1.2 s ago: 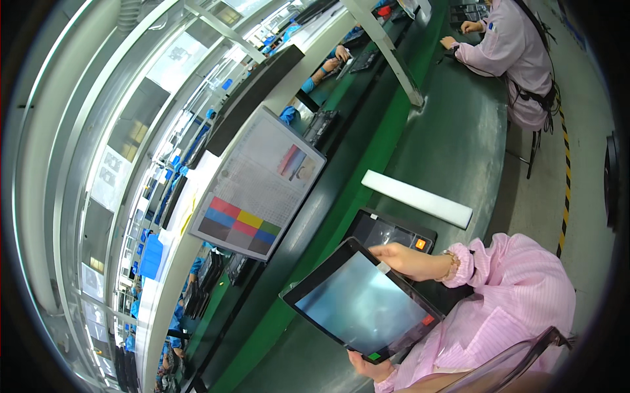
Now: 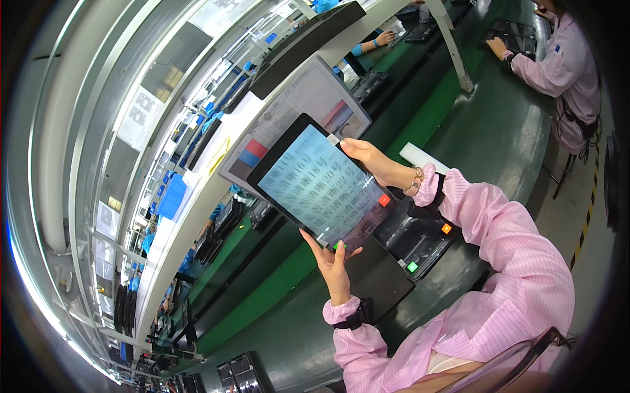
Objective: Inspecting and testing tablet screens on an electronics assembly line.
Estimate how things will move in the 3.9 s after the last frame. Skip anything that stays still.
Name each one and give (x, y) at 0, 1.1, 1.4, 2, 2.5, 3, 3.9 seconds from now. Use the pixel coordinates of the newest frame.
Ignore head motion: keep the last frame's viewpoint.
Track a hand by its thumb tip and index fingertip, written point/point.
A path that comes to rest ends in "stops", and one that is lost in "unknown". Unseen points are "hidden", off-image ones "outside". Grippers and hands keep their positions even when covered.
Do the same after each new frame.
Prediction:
black tablet with protective film: (321, 187) (353, 215) (346, 224) (338, 230) (339, 231) (340, 231) (375, 268)
left hand: (344, 246)/(302, 233) (341, 269)/(296, 258) (373, 302)/(328, 287) (372, 311)/(322, 297) (372, 311)/(321, 299) (372, 311)/(320, 298) (345, 311)/(353, 301)
right hand: (343, 146)/(332, 157) (389, 177)/(384, 190) (395, 184)/(394, 201) (389, 198)/(391, 215) (390, 197)/(392, 214) (390, 198)/(392, 216) (381, 176)/(361, 199)

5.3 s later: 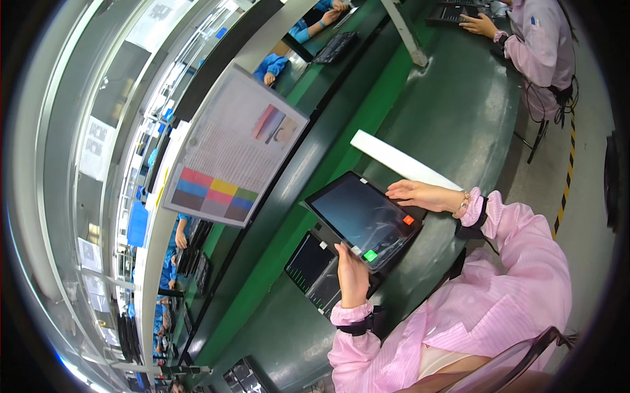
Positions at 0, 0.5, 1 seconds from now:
black tablet with protective film: (362, 219) (358, 230) (345, 275)
left hand: (335, 251)/(353, 242) (338, 275)/(345, 263) (332, 317)/(338, 301)
right hand: (395, 196)/(387, 194) (378, 188)/(369, 172) (352, 220)/(335, 204)

